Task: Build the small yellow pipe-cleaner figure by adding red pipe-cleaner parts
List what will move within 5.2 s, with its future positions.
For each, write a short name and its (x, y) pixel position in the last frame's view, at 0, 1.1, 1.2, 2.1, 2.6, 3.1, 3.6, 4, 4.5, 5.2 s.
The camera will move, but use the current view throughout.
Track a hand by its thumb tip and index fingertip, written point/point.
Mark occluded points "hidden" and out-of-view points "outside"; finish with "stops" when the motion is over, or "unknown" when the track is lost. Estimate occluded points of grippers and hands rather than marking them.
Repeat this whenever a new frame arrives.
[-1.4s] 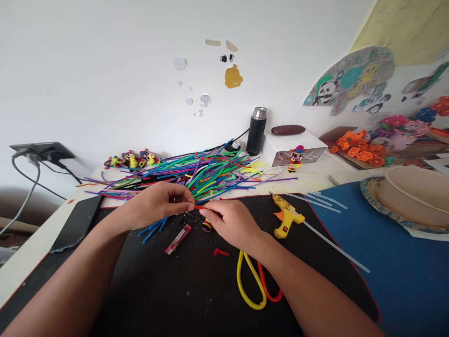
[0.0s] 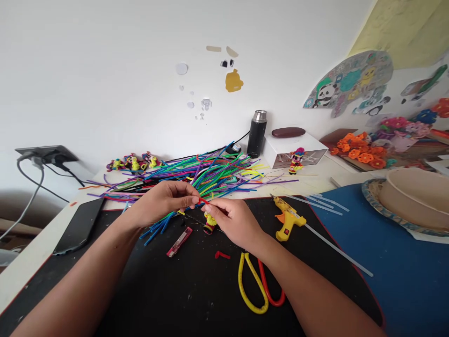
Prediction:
long red pipe cleaner: (203, 201) (209, 195) (209, 195) (210, 195) (211, 197) (209, 195) (207, 197) (201, 205) (203, 208) (208, 199)
left hand: (202, 200)/(198, 204) (210, 189)/(205, 198) (210, 189)/(205, 198) (213, 189)/(208, 199) (213, 197)/(209, 201) (211, 192)/(206, 197) (206, 192)/(203, 196) (203, 204)/(198, 208) (202, 211)/(195, 215) (210, 199)/(204, 205)
right hand: (206, 206)/(207, 220) (208, 201)/(212, 218) (208, 201)/(213, 218) (211, 197)/(209, 207) (210, 199)/(209, 205) (210, 199)/(206, 207) (209, 201)/(205, 209) (203, 209)/(202, 220) (206, 209)/(202, 216) (210, 201)/(207, 211)

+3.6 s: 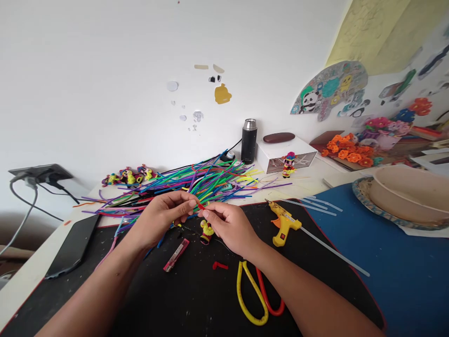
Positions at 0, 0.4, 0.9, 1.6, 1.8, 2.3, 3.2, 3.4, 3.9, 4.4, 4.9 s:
long red pipe cleaner: (201, 207) (196, 215) (197, 219) (202, 209) (201, 207) (202, 211) (200, 216) (201, 210) (199, 209) (201, 208) (201, 204)
left hand: (199, 202)/(197, 206) (197, 214)/(193, 218) (197, 221)/(190, 226) (204, 209)/(198, 215) (197, 201)/(192, 214) (205, 213)/(199, 217) (203, 220)/(194, 223) (205, 210)/(198, 215) (196, 201)/(192, 210) (202, 206)/(197, 213) (196, 198)/(190, 208)
right hand: (203, 211)/(200, 219) (198, 219)/(198, 230) (200, 219)/(197, 227) (204, 211)/(202, 221) (205, 208)/(200, 217) (201, 214)/(199, 221) (201, 214)/(201, 223) (203, 211)/(202, 219) (204, 209)/(202, 218) (203, 212)/(201, 221) (205, 208)/(200, 215)

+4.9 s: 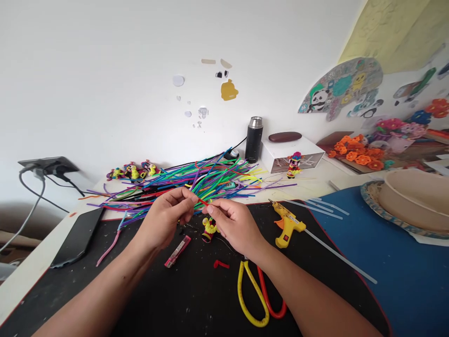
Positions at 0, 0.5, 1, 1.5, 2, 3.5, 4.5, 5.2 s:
long red pipe cleaner: (204, 202) (202, 198) (198, 193) (197, 189) (208, 206) (212, 192) (206, 216) (202, 217)
short bent red pipe-cleaner piece: (220, 264) (220, 264) (220, 264) (220, 264) (220, 264) (225, 267) (202, 211) (200, 209)
left hand: (200, 196)/(194, 206) (193, 191)/(188, 199) (184, 185)/(179, 192) (179, 182)/(171, 190) (195, 194)/(189, 202) (219, 260)/(221, 268) (204, 216)/(199, 210) (205, 208)/(197, 203)
right hand: (208, 206)/(202, 213) (211, 203)/(205, 212) (214, 202)/(207, 211) (219, 192)/(214, 204) (211, 200)/(211, 211) (216, 196)/(216, 206) (205, 206)/(209, 216) (200, 212)/(204, 223)

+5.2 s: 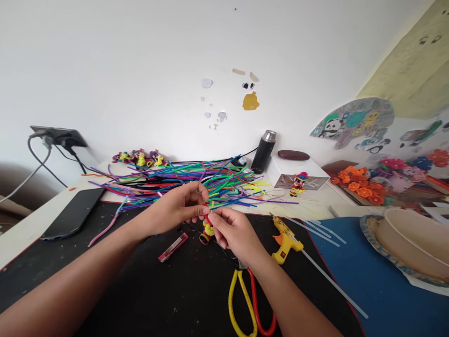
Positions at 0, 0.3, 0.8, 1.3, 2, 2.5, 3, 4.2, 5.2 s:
long red pipe cleaner: (208, 217) (208, 217) (210, 215) (210, 215) (211, 205) stops
right hand: (208, 211)/(207, 223) (208, 212)/(207, 225) (211, 209)/(211, 223) (209, 210)/(206, 224) (213, 207)/(207, 220) stops

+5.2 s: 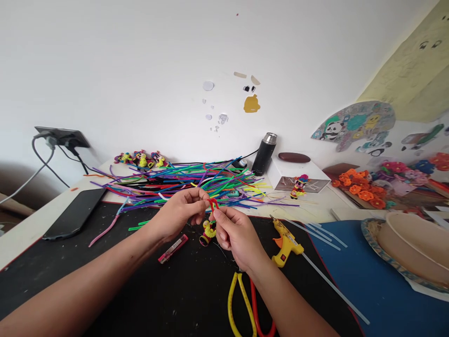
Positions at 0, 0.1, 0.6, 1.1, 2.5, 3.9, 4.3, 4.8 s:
long red pipe cleaner: (213, 203) (211, 203) (217, 202) (221, 207) (224, 208) (225, 208) (224, 209) (221, 210)
left hand: (213, 203)/(207, 204) (211, 199)/(205, 200) (218, 205)/(210, 207) stops
right hand: (214, 209)/(211, 220) (212, 211)/(209, 223) (217, 207)/(215, 217) stops

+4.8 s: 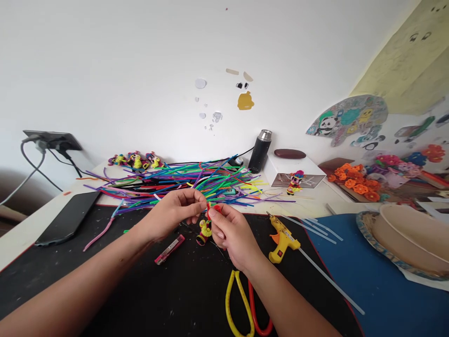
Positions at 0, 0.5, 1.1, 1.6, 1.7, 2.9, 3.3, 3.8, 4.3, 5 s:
long red pipe cleaner: (215, 209) (212, 212) (212, 218) (204, 201) (204, 200) (211, 202) (212, 201) (208, 204) (207, 205) (206, 208)
left hand: (211, 206)/(203, 209) (208, 203)/(202, 208) (214, 208)/(208, 211) (201, 192)/(196, 195) (201, 191)/(196, 195) (215, 203)/(207, 207) (210, 198)/(204, 205) (209, 197)/(202, 204) (209, 198)/(202, 206) (206, 208)/(205, 209)
right hand: (209, 207)/(213, 217) (215, 204)/(206, 208) (220, 200)/(202, 214) (207, 209)/(202, 220) (207, 209)/(201, 220) (212, 204)/(209, 218) (212, 204)/(206, 216) (208, 208)/(203, 219) (208, 208)/(203, 220) (204, 212)/(200, 224)

